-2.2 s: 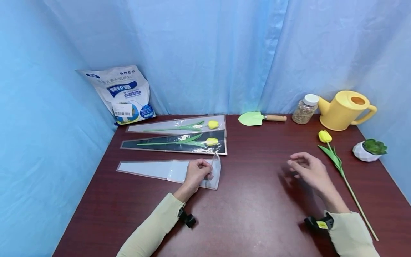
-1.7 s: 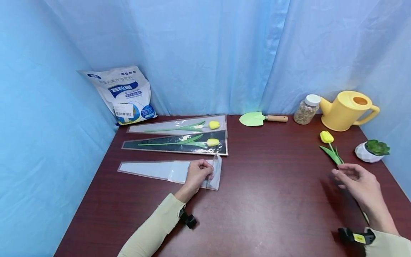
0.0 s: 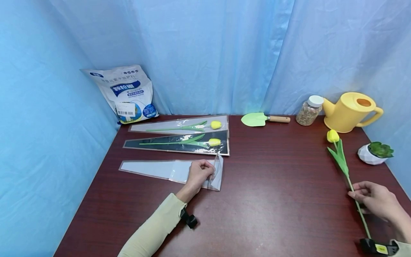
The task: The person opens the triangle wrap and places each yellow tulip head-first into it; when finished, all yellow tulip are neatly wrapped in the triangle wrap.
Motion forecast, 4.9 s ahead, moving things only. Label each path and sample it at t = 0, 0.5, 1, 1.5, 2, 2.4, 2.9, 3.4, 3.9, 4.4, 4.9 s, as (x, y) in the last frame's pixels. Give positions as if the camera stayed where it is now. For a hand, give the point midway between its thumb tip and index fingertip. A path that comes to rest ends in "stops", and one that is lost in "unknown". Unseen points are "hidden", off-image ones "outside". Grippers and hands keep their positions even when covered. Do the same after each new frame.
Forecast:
yellow tulip with green stem: (348, 178) (345, 171) (344, 165) (341, 160) (335, 157) (329, 156) (316, 150) (298, 147) (279, 144) (275, 142) (279, 144)
right hand: (352, 189) (341, 181) (340, 173) (335, 166) (326, 162) (319, 159) (305, 152) (287, 149) (267, 146) (261, 146) (263, 147)

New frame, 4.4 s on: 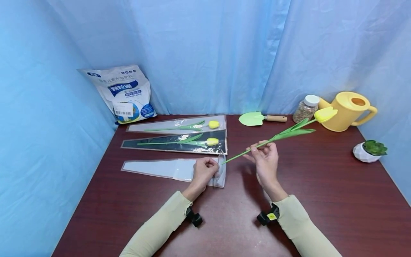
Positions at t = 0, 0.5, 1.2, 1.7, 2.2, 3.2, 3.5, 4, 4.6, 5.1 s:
yellow tulip with green stem: (272, 140) (275, 142) (270, 147) (260, 149) (257, 149) (252, 152) (242, 155) (236, 158) (231, 159) (224, 161)
left hand: (221, 166) (222, 163) (225, 159) stops
right hand: (259, 145) (261, 146) (256, 149) (249, 151) (255, 148) (261, 145) (256, 146) (253, 148) (253, 149) (250, 151)

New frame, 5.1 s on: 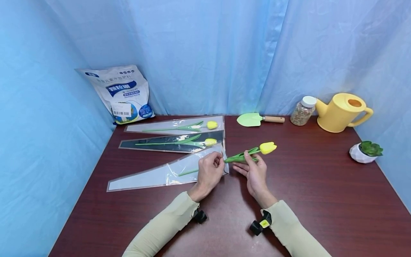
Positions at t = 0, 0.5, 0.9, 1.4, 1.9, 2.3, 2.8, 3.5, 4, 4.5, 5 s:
yellow tulip with green stem: (222, 161) (218, 163) (215, 164) (212, 163) (204, 164) (200, 165) (205, 162) (209, 161) (208, 158) (204, 158) (197, 161)
clear and white triangular flower wrap: (172, 174) (172, 173) (173, 172) (172, 172) (172, 171) (173, 171) (179, 168) (182, 166) stops
left hand: (225, 159) (226, 160) (227, 160) (226, 159) (228, 159) (229, 158) (214, 145) (208, 159) (206, 154) stops
right hand: (248, 152) (246, 154) (244, 155) (244, 154) (236, 155) (232, 156) (238, 155) (241, 152) (243, 148) (255, 144) (246, 148)

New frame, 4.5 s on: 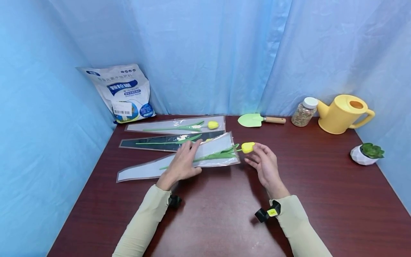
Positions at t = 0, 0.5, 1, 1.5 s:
yellow tulip with green stem: (205, 158) (198, 161) (191, 164) (182, 166)
right hand: (257, 144) (247, 149) (242, 150) (237, 153)

